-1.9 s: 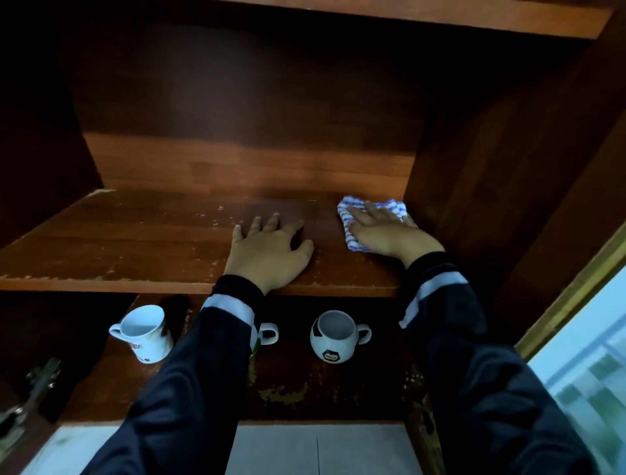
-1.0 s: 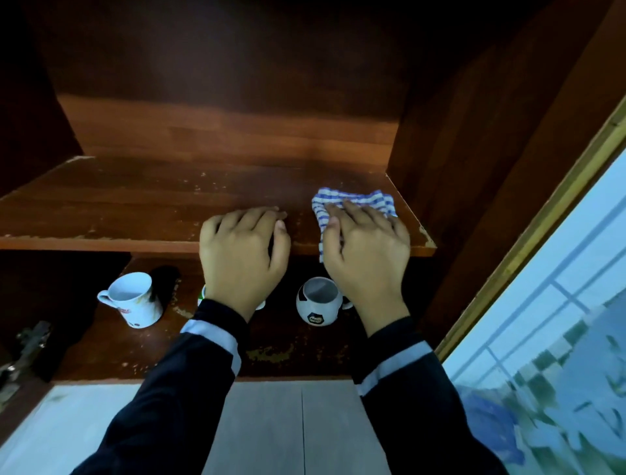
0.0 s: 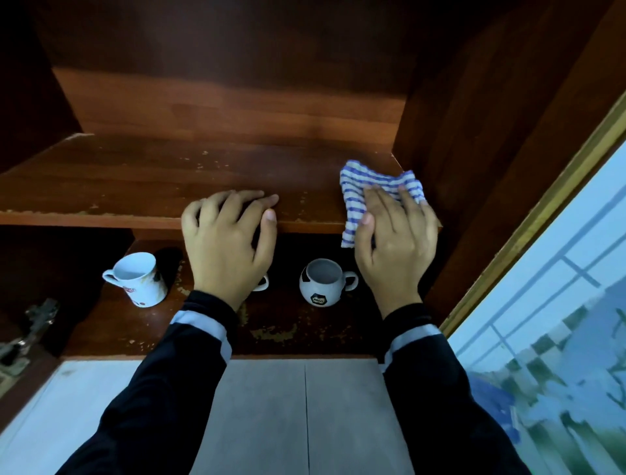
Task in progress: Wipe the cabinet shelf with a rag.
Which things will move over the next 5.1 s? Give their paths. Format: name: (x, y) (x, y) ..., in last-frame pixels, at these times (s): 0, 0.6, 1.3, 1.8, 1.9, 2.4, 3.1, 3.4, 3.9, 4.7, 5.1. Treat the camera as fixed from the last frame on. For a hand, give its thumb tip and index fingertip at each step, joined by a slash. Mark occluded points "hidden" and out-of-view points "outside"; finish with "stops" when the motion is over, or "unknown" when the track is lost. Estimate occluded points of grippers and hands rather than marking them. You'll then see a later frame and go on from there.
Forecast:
blue and white checked rag: (381, 199) (385, 204) (383, 205) (354, 204) (308, 203) (264, 202) (257, 202) (213, 199) (175, 196) (85, 190) (50, 190)
left hand: (262, 206)/(269, 195) (257, 208)/(264, 197) (243, 212)/(252, 194) (209, 224)/(218, 202) (210, 224)/(219, 202) (177, 215)/(187, 196) (131, 220)/(139, 195) (99, 224)/(110, 197) (72, 237)/(75, 198) outside outside
right hand: (375, 208)/(376, 188) (366, 215)/(372, 198) (372, 213)/(379, 202) (331, 214)/(343, 205) (288, 215)/(302, 202) (240, 219)/(255, 200) (232, 220)/(248, 201) (189, 221)/(206, 199) (152, 220)/(169, 198) (59, 216)/(74, 193) (17, 210)/(41, 187)

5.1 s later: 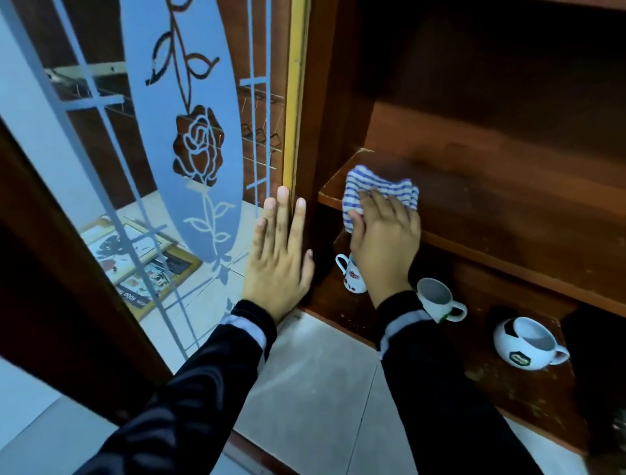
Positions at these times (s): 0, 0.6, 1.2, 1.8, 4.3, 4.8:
blue and white checked rag: (379, 198) (358, 192) (414, 190) (416, 184) (374, 173) (372, 177)
left hand: (302, 244)/(291, 193) (301, 247)/(294, 197) (356, 239)/(349, 196) (374, 199)/(362, 177) (354, 229)/(356, 194) (327, 218)/(326, 176)
right hand: (359, 207)/(369, 193) (335, 205)/(347, 193) (397, 191)/(399, 183) (400, 183)/(403, 178) (362, 176)/(349, 163) (354, 181)/(341, 171)

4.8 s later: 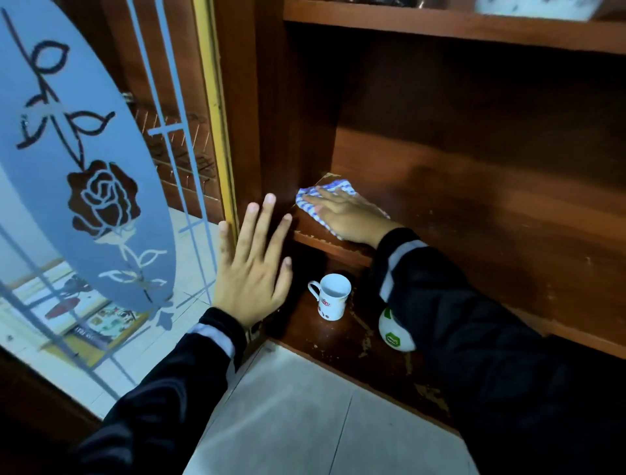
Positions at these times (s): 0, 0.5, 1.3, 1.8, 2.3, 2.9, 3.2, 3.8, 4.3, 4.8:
blue and white checked rag: (335, 204) (333, 209) (403, 215) (418, 213) (422, 210) (404, 221) (432, 232) (457, 242) (482, 253) (494, 257)
left hand: (283, 251)/(278, 208) (296, 263)/(281, 223) (340, 234)/(335, 209) (349, 231)/(350, 205) (350, 231)/(350, 206) (354, 231)/(356, 207) (357, 231)/(363, 211) (385, 237)/(373, 212) (428, 240)/(422, 217) (439, 243)/(426, 218)
right hand: (315, 209)/(304, 198) (314, 217)/(303, 202) (378, 209)/(381, 195) (392, 210)/(394, 194) (394, 203)/(401, 190) (378, 218)/(378, 200) (401, 224)/(412, 208) (427, 235)/(427, 216) (452, 247)/(452, 226) (464, 253)/(458, 230)

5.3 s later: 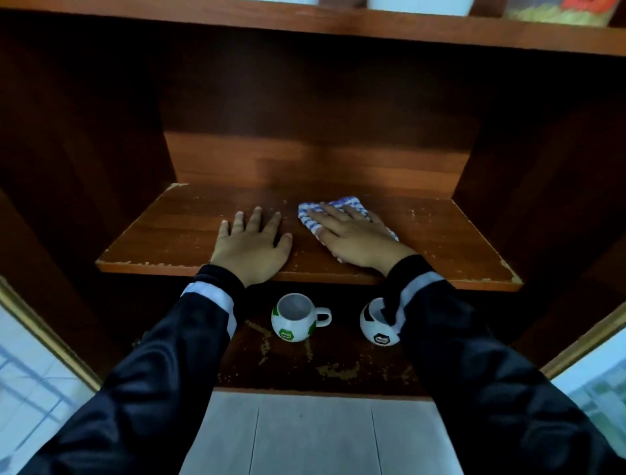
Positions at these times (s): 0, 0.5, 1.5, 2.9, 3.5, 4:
blue and white checked rag: (342, 223) (343, 218) (344, 211) (383, 224) (391, 232) (423, 242)
left hand: (290, 232)/(277, 209) (290, 227)/(283, 204) (291, 226)/(286, 204) (315, 228)/(315, 213) (339, 240)/(319, 214) (369, 243)/(344, 215)
right hand: (318, 226)/(310, 207) (322, 220)/(315, 201) (324, 210)/(320, 195) (352, 221)/(353, 204) (360, 230)/(360, 210) (397, 239)/(389, 218)

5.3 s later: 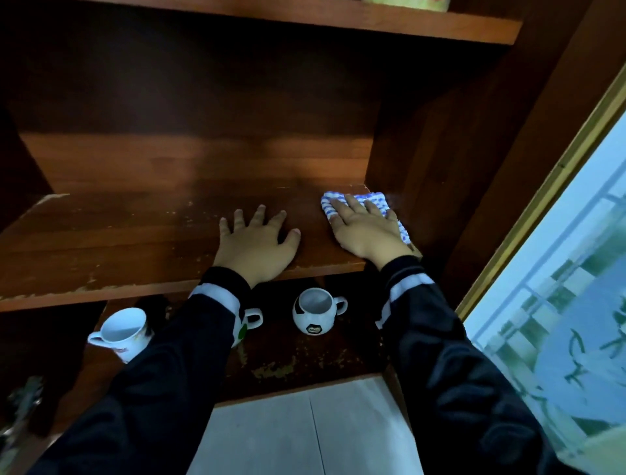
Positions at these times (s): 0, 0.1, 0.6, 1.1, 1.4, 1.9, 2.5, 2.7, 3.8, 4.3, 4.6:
blue and white checked rag: (363, 215) (371, 225) (381, 245) (348, 250) (382, 247) (338, 250) (216, 265) (183, 268) (8, 279) (38, 278) (23, 286)
left hand: (299, 229)/(284, 209) (298, 229)/(287, 210) (286, 262)/(287, 244) (262, 273)/(269, 248) (245, 275)/(252, 250) (197, 283)/(206, 257) (77, 319)/(76, 280) (40, 335)/(31, 291) outside outside outside
right hand: (334, 212)/(336, 196) (340, 222)/(339, 203) (367, 255)/(367, 245) (334, 260)/(339, 246) (373, 256)/(375, 246) (320, 260)/(329, 248) (185, 277)/(201, 257) (149, 283)/(167, 262) outside (33, 308)/outside (14, 317)/outside

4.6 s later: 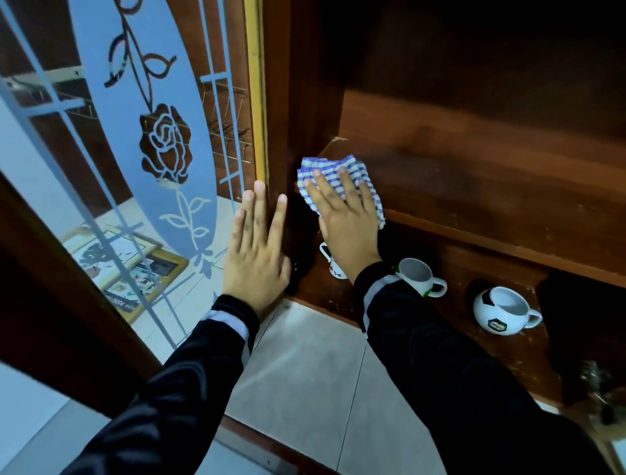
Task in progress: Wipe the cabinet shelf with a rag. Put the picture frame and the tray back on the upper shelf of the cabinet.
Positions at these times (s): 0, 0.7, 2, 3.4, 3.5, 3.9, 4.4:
blue and white checked rag: (340, 190) (348, 196) outside outside (13, 388) (90, 307) (145, 263)
left hand: (274, 254)/(275, 192) (279, 260)/(276, 203) outside outside outside (26, 300)/(52, 281) (115, 244)/(133, 231)
right hand: (326, 208)/(311, 177) (343, 221)/(323, 195) outside/(305, 469) (17, 398)/outside (33, 367)/(25, 370) (105, 295)/(100, 292) (154, 256)/(159, 252)

